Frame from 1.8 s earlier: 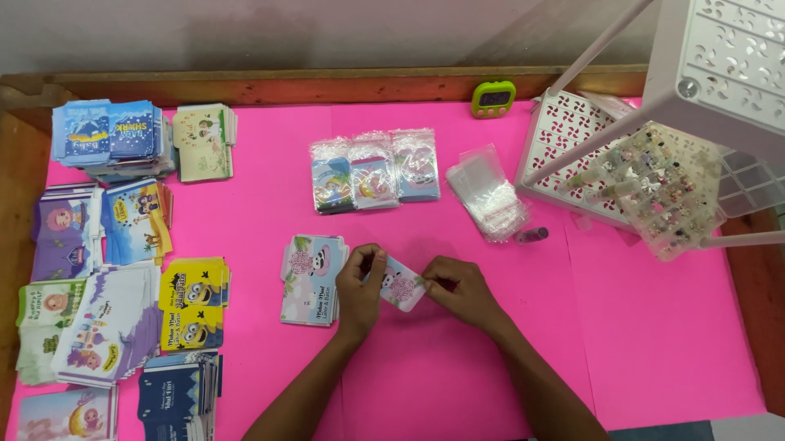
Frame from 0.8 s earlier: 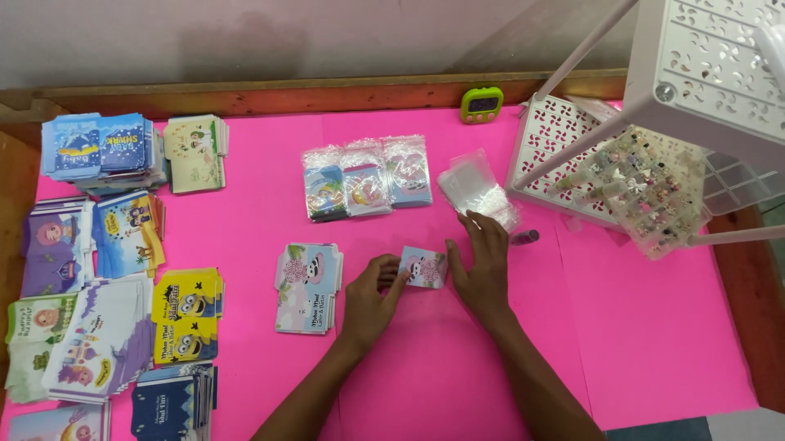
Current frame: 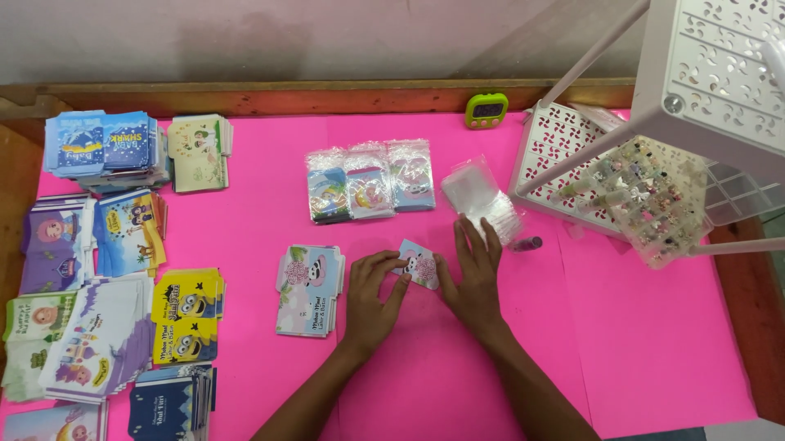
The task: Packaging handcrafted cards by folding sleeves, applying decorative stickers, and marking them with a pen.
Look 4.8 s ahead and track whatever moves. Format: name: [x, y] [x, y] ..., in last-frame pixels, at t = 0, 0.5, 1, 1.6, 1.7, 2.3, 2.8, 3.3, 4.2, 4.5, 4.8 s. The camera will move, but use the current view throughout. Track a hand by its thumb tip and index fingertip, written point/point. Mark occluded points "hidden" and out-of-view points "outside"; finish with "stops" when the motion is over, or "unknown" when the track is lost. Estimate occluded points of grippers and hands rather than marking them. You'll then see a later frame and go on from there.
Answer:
folded panda card sleeve: [418, 265] [418, 265] [418, 269] [440, 258] [434, 259] [422, 271] [421, 273] [414, 261] [391, 259] [386, 260] [389, 265]
clear plastic bag: hidden hidden [391, 260] [381, 256] [381, 256] [381, 253] [394, 255] [406, 255] [396, 257] stops
left hand: [408, 275]/[406, 262] [382, 260]/[391, 254] [382, 261]/[391, 259] [383, 259]/[390, 259] [384, 258]/[390, 259] [396, 267]/[400, 263] [402, 270]/[403, 265] [386, 261]/[390, 256] [394, 262]/[394, 267] [400, 269]/[397, 281] [415, 275]/[402, 279]
right hand: [437, 254]/[456, 223] [433, 268]/[429, 254] [419, 274]/[426, 255] [457, 258]/[465, 249] [451, 259]/[460, 247] [436, 265]/[437, 255] [436, 266]/[433, 255] [440, 262]/[443, 250] [436, 271]/[440, 254] [431, 275]/[436, 255] [428, 271]/[440, 249]

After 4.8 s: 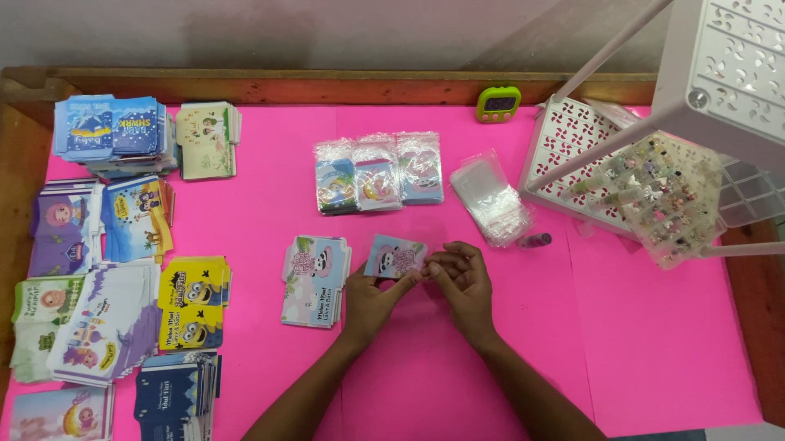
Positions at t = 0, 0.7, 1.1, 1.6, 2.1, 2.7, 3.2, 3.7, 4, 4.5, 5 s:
folded panda card sleeve: [395, 258] [415, 248] [416, 250] [417, 248] [417, 247] [419, 246] [421, 249] [424, 248] [425, 248] [416, 249] [424, 250]
clear plastic bag: [401, 255] [415, 246] [416, 247] [417, 246] [417, 245] [419, 245] stops
left hand: [422, 270]/[408, 274] [403, 259]/[400, 257] [409, 261]/[405, 256] [409, 263]/[405, 257] [402, 259]/[399, 255] [403, 260]/[401, 255] [398, 263]/[399, 266] [397, 259]/[397, 259] [398, 261]/[398, 259] [398, 264]/[397, 254] [404, 261]/[403, 250]
right hand: [435, 266]/[447, 245] [436, 261]/[462, 238] [440, 259]/[465, 237] [439, 259]/[469, 235] [436, 261]/[468, 236] [437, 261]/[468, 236] [441, 258]/[470, 235] [441, 257]/[473, 233] [442, 258]/[474, 233] [449, 254]/[481, 232] [432, 260]/[431, 265]

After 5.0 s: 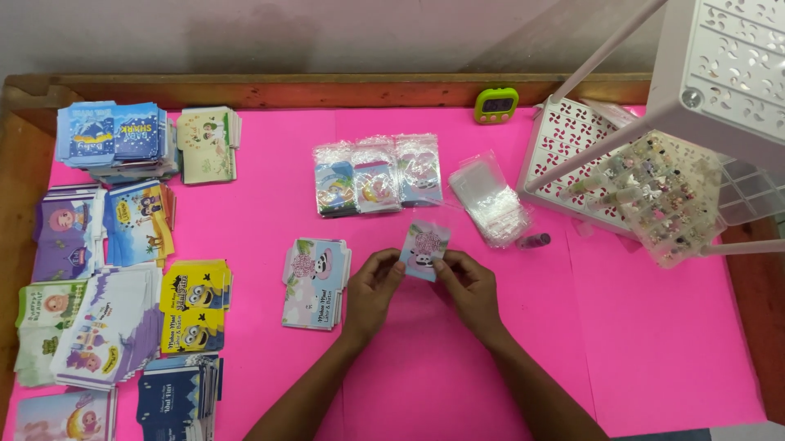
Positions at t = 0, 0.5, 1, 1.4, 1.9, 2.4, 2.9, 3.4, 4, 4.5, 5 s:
folded panda card sleeve: [423, 251] [424, 256] [422, 253] [416, 248] [417, 251] [429, 259] [424, 245] [426, 244] [444, 269] [446, 281] [428, 235]
clear plastic bag: [424, 246] [424, 250] [422, 247] [416, 243] [417, 245] [429, 250] [424, 239] [424, 237] [448, 260] [448, 275] [429, 228]
left hand: [404, 261]/[402, 251] [405, 264]/[406, 261] [405, 261]/[405, 257] [398, 258]/[398, 254] [398, 258]/[398, 255] [410, 265]/[409, 262] [412, 265]/[406, 249] [414, 269]/[404, 251] [423, 279]/[424, 274] [425, 286]/[422, 282] [401, 266]/[396, 255]
right hand: [432, 260]/[431, 265] [439, 260]/[434, 265] [437, 258]/[435, 258] [437, 260]/[437, 256] [435, 263]/[435, 263] [444, 255]/[443, 255] [430, 262]/[436, 253] [428, 273]/[441, 241] [424, 276]/[430, 272] [456, 251]/[454, 247] [442, 256]/[447, 248]

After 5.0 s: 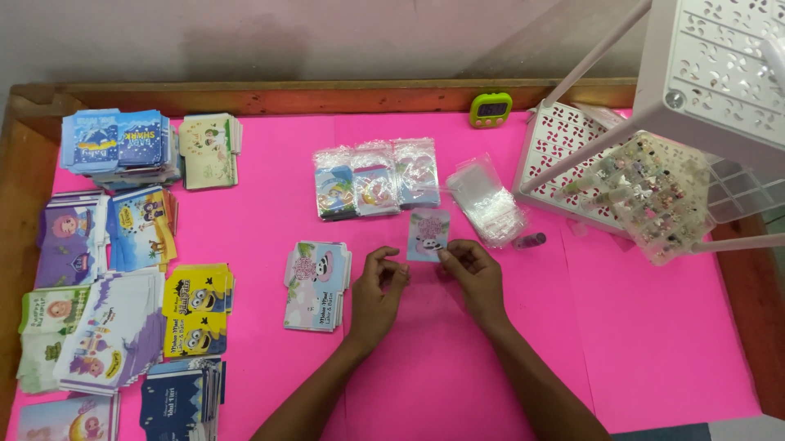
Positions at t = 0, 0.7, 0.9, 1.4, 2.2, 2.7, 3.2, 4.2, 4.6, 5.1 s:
folded panda card sleeve: [428, 235] [417, 179] stops
clear plastic bag: [429, 228] [416, 172] stops
unfolded panda card sleeve: [316, 285] [316, 285] [316, 285] [316, 285] [316, 285] [316, 285] [318, 282] [402, 254] [399, 252] [313, 282]
left hand: [403, 265]/[398, 254] [417, 278]/[415, 266] [422, 279]/[420, 266] [427, 281]/[427, 269] [423, 283]/[425, 273] [287, 241]/[277, 231] [302, 262]/[287, 259] [404, 283]/[406, 288] [393, 271]/[391, 270] [291, 255]/[288, 252]
right hand: [443, 255]/[447, 247] [431, 193]/[438, 189] [436, 201]/[438, 194] [416, 207]/[412, 193] [417, 218]/[410, 197] [428, 279]/[421, 264] [432, 276]/[428, 265] [501, 253]/[542, 259] [508, 236]/[554, 230] [499, 234]/[561, 231]

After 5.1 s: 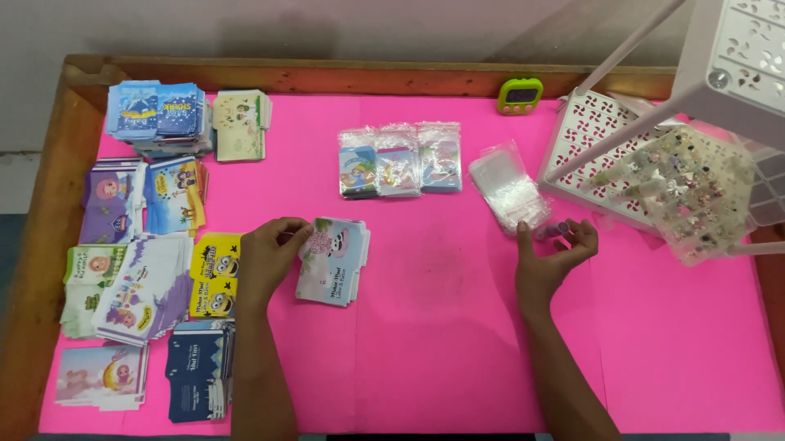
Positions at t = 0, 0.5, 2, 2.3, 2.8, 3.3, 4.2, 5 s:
unfolded panda card sleeve: [330, 260] [333, 260] [420, 251] stops
small purple pen: [552, 232] [554, 231] [477, 245] [461, 287] [457, 288] [452, 242] [447, 238] [469, 273]
left hand: [310, 231]/[308, 228] [311, 234]/[309, 230] [432, 274]/[436, 257] [427, 276]/[429, 255] stops
right hand: [519, 223]/[585, 223] [517, 224]/[579, 220] [480, 246]/[469, 227] [443, 291]/[450, 278] [438, 289]/[446, 282] [436, 239]/[446, 236] [430, 236]/[437, 230] [454, 270]/[463, 266]

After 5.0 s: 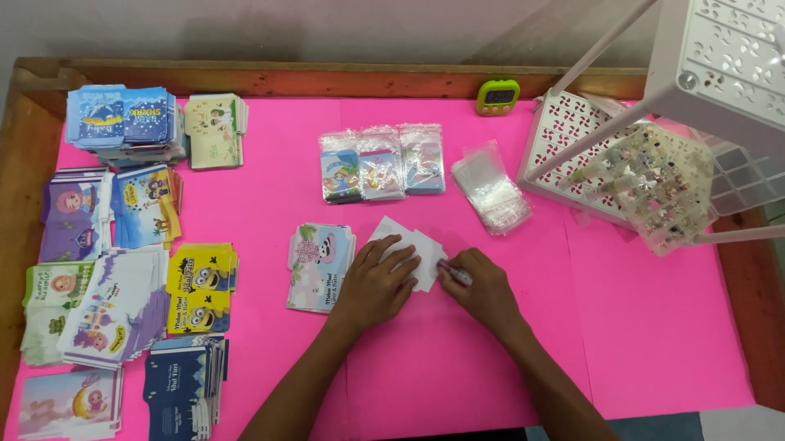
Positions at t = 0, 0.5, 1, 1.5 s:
small purple pen: [456, 273] [438, 245] [432, 241] [447, 288]
right hand: [441, 272]/[450, 267] [423, 244]/[432, 239] [415, 240]/[421, 235] [430, 290]/[437, 285]

